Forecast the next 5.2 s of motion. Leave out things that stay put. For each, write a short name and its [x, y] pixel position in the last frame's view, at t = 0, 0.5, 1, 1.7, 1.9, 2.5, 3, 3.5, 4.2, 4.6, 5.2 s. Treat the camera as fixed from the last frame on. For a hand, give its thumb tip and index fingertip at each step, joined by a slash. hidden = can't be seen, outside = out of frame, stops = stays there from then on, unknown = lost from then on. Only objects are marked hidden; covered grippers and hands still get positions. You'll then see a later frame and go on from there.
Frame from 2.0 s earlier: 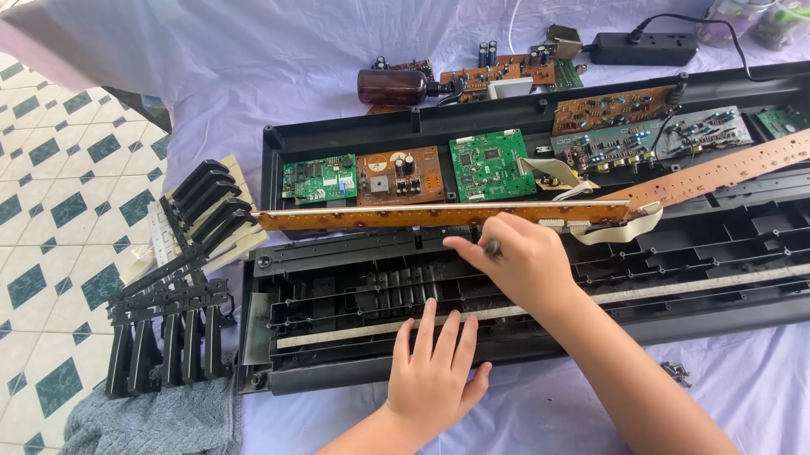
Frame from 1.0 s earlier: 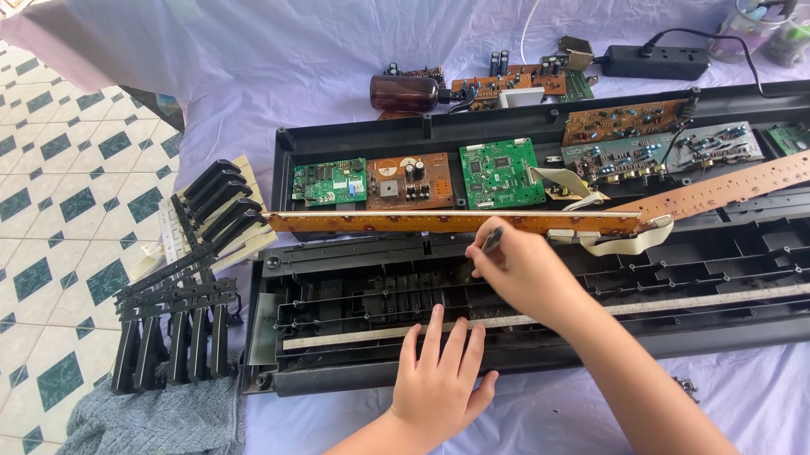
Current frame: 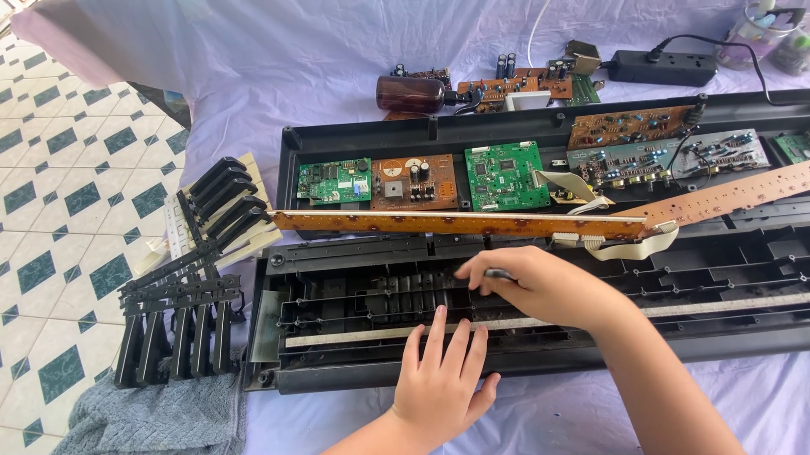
small black-handled paintbrush: [490, 273] [460, 275] [419, 283] [434, 275] [416, 285] [372, 275] [297, 259] [315, 262] [302, 267] [301, 275] [288, 290]
right hand: [492, 280]/[479, 294] [452, 278]/[445, 292] [431, 289]/[429, 306] [425, 284]/[419, 293] [409, 293]/[406, 300] [355, 286]/[350, 280] [272, 261]/[286, 285] [302, 242]/[304, 262] [279, 270]/[293, 281] [287, 265]/[288, 287] [277, 281]/[276, 299]

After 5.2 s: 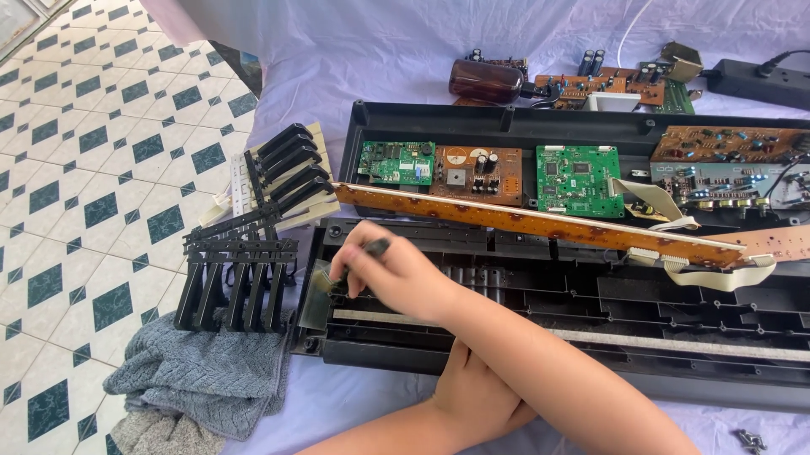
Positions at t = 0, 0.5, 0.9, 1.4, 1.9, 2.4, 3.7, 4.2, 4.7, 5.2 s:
small black-handled paintbrush: [354, 262] [363, 259] [359, 254] [387, 231] [378, 245] [403, 227] [678, 297] [645, 288] [666, 280] [694, 274]
left hand: [541, 385]/[534, 345] [542, 389]/[541, 336] [538, 386]/[535, 348] [541, 384]/[527, 349] [539, 386]/[529, 354] [542, 385]/[523, 350] [560, 384]/[553, 337] stops
right hand: [345, 250]/[341, 268] [346, 260]/[343, 270] [340, 255]/[337, 268] [371, 220]/[371, 244] [360, 246]/[368, 254] [382, 225]/[389, 246] [654, 290]/[643, 291] [626, 277]/[626, 284] [645, 265]/[631, 291] [701, 243]/[684, 265]

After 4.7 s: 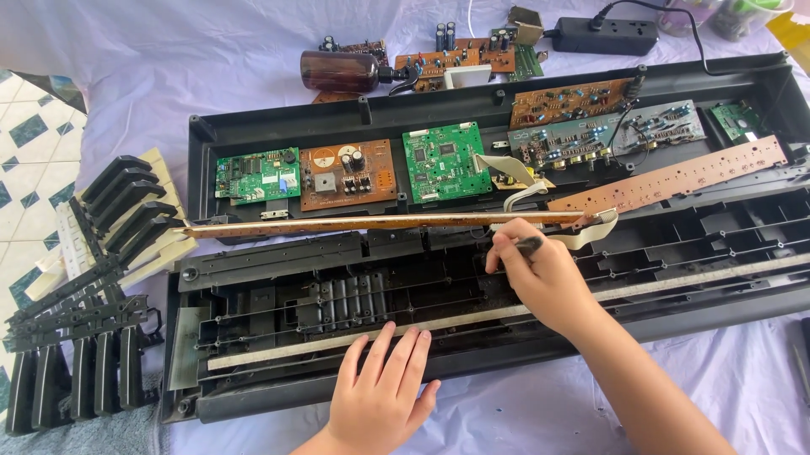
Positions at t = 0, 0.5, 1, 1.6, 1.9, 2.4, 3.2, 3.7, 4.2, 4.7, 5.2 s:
small black-handled paintbrush: [519, 250] [539, 240] [553, 243] [557, 251] [644, 265] outside outside outside outside outside outside
left hand: [437, 379]/[426, 334] [438, 376]/[426, 333] [437, 377]/[426, 332] [437, 377]/[426, 332] [440, 378]/[430, 332] [431, 376]/[410, 335] [400, 353]/[384, 310] [397, 366]/[383, 321] [393, 366]/[381, 321] [393, 361]/[380, 317] [386, 365]/[373, 320]
right hand: [499, 240]/[494, 267] [540, 210]/[531, 233] [586, 199]/[568, 222] [604, 191]/[578, 216] [745, 226]/[684, 249] outside outside outside outside outside outside

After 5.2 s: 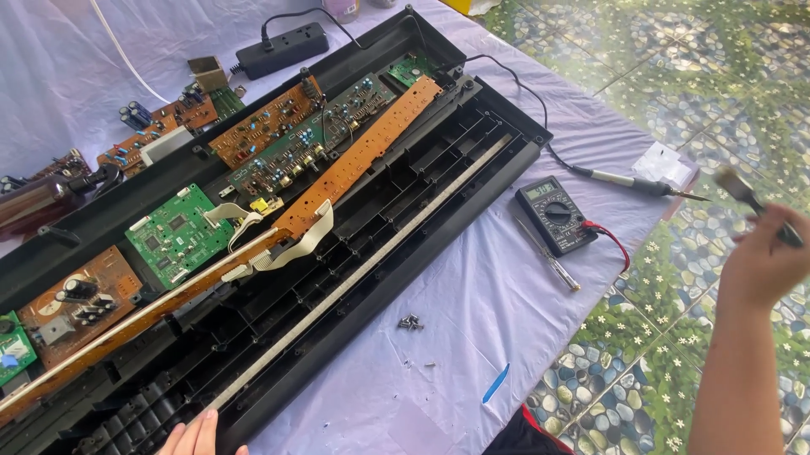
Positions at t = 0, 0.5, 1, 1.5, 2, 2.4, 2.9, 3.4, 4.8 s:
small black-handled paintbrush: [762, 209] [755, 169] [721, 246] [462, 271] [263, 270] [265, 268] [258, 275] [252, 311] [279, 337]
left hand: [243, 444]/[211, 411] [244, 446]/[211, 413] [242, 439]/[211, 407] [245, 415]/[220, 385] [249, 422]/[218, 392] [254, 441]/[222, 408] [258, 441]/[226, 407] [258, 442]/[232, 408] [217, 446]/[231, 431]
right hand: [778, 205]/[762, 206] [772, 165]/[755, 162] [779, 261]/[741, 252] [490, 282]/[472, 271] [245, 283]/[253, 293] [259, 265]/[264, 275] [248, 271]/[259, 282] [244, 319]/[253, 319] [265, 360]/[288, 343]

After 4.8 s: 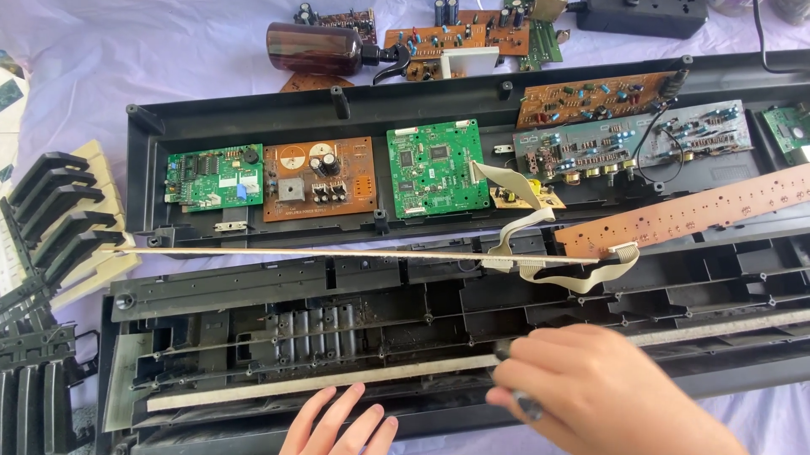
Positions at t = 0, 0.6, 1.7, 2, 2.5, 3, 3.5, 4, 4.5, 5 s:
small black-handled paintbrush: [516, 382] [494, 401] [466, 393] [455, 402] [491, 388] [496, 388] [562, 373] [610, 349] [561, 374] [623, 382]
left hand: [382, 426]/[398, 418] [390, 430]/[399, 421] [392, 429]/[401, 422] [391, 424]/[401, 420] [394, 423]/[400, 420] [382, 443]/[400, 420] [377, 443]/[402, 416] [378, 443]/[403, 414] [377, 443]/[405, 414] [384, 449]/[405, 419]
right hand: [490, 396]/[523, 396] [504, 442]/[514, 437] [468, 411]/[467, 408] [460, 413]/[457, 406] [482, 393]/[479, 391] [492, 411]/[502, 403] [555, 380]/[561, 380] [602, 346]/[603, 338] [557, 394]/[566, 399] [628, 416]/[627, 419]

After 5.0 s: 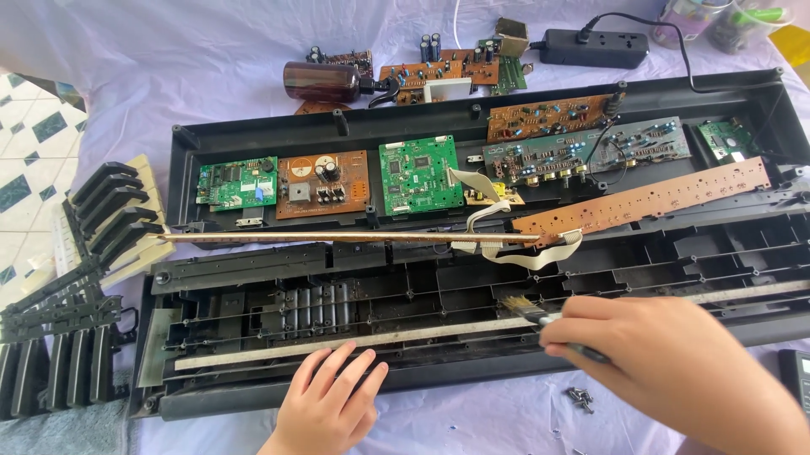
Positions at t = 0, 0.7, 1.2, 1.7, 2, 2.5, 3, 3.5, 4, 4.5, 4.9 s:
small black-handled paintbrush: [554, 329] [610, 337] [710, 299] [691, 295] [654, 275] [614, 258] [599, 257] [581, 253] [546, 275] [495, 276] [463, 279]
left hand: [365, 392]/[384, 369] [367, 398]/[380, 373] [444, 421]/[457, 386] [489, 411]/[507, 393] [480, 401]/[497, 383] stops
right hand: [556, 353]/[559, 359] [609, 341]/[592, 342] [704, 293]/[694, 296] [689, 294]/[662, 296] [654, 278]/[638, 290] [621, 231]/[600, 266] [625, 224]/[599, 262] [589, 230]/[574, 250] [549, 261]/[542, 263] [477, 276]/[476, 276] [447, 269]/[450, 282]

